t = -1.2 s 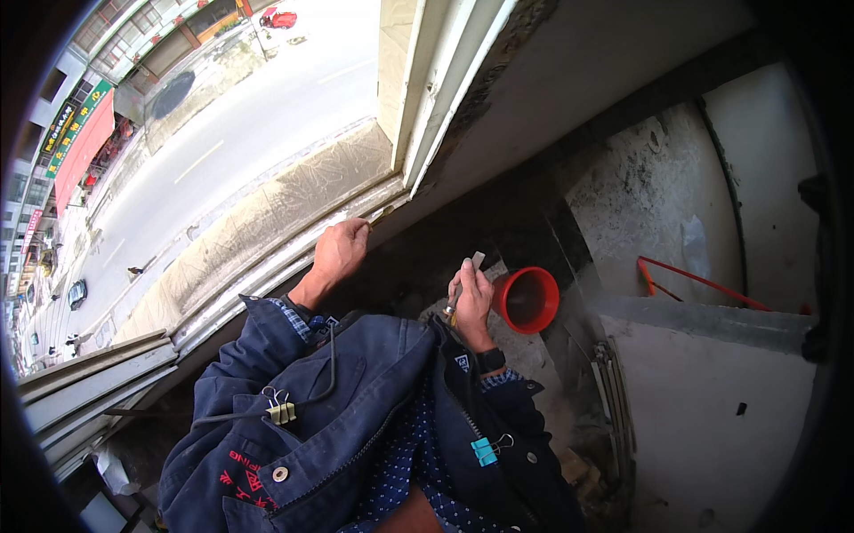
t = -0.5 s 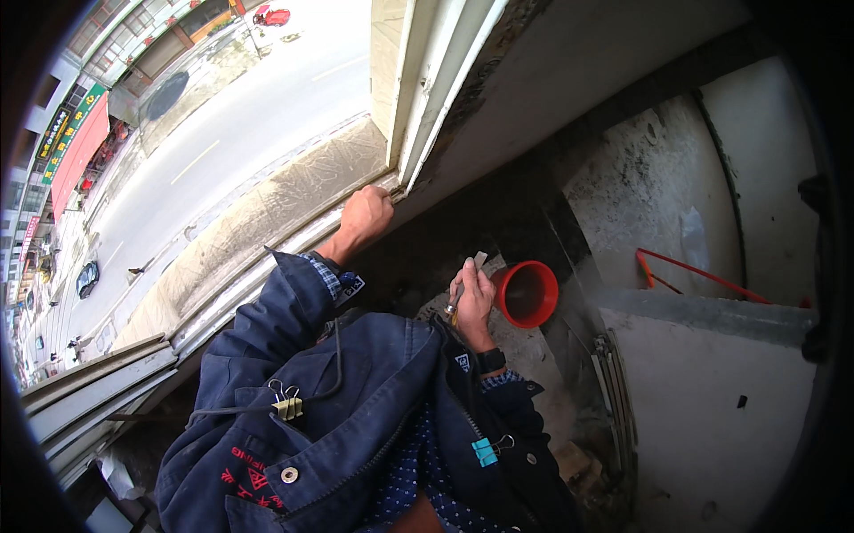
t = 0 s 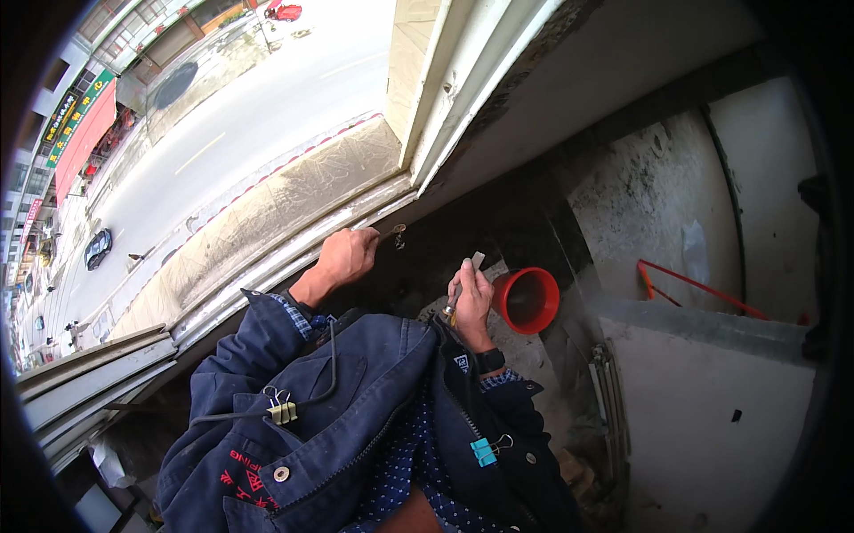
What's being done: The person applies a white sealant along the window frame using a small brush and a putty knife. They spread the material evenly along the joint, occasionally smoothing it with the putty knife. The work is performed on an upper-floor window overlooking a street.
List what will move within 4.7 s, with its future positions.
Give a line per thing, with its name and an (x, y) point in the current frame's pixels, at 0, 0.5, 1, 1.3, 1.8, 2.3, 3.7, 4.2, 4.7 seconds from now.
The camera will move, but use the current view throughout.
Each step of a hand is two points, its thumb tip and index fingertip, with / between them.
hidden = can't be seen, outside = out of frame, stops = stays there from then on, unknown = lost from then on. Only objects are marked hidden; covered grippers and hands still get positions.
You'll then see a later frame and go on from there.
thin dark metal scraper: (387, 233) (380, 210) (396, 201) (380, 225) (369, 210) (382, 199) (398, 200) (401, 202) (396, 246)
left hand: (374, 242)/(372, 242) (366, 217)/(365, 223) (386, 210)/(386, 217) (366, 232)/(367, 239) (355, 215)/(358, 222) (369, 206)/(370, 213) (384, 206)/(383, 213) (388, 207)/(388, 217) (383, 256)/(377, 255)

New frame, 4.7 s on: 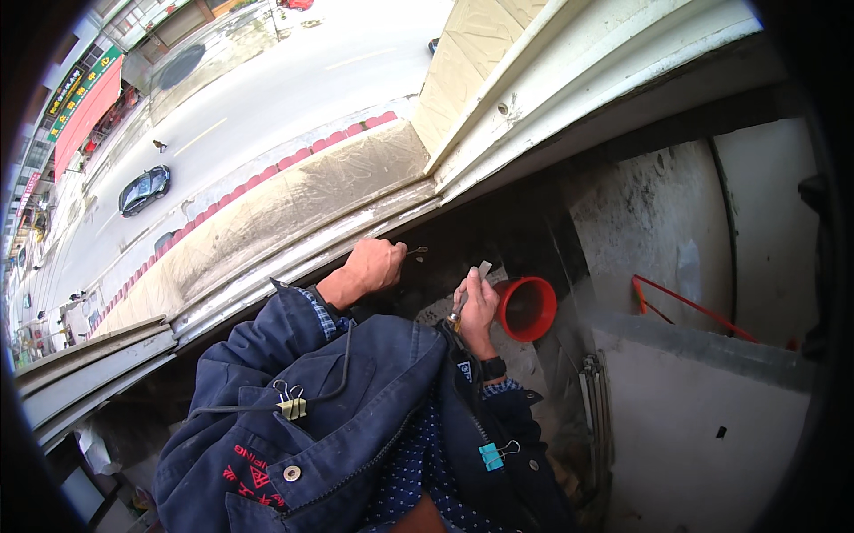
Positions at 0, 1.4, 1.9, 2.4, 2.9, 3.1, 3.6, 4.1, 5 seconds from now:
thin dark metal scraper: (412, 251) (419, 246) (418, 243) (394, 238) (386, 241) (377, 236) (297, 230) (306, 239) (328, 230)
yellow-handled putty knife: (471, 289) (435, 257) (429, 263) (405, 264) (395, 262) (380, 256) (294, 242) (303, 247) (322, 236)
left hand: (399, 260)/(392, 258) (428, 273)/(411, 265) (419, 268)/(409, 261) (391, 255)/(385, 256) (380, 257)/(380, 259) (365, 253)/(359, 255) (282, 246)/(275, 249) (293, 255)/(283, 254) (318, 246)/(313, 237)
right hand: (475, 269)/(462, 289) (447, 229)/(427, 244) (439, 236)/(419, 250) (433, 225)/(397, 230) (434, 220)/(394, 229) (424, 219)/(389, 219) (415, 232)/(396, 244) (416, 233)/(396, 246) (415, 238)/(401, 255)

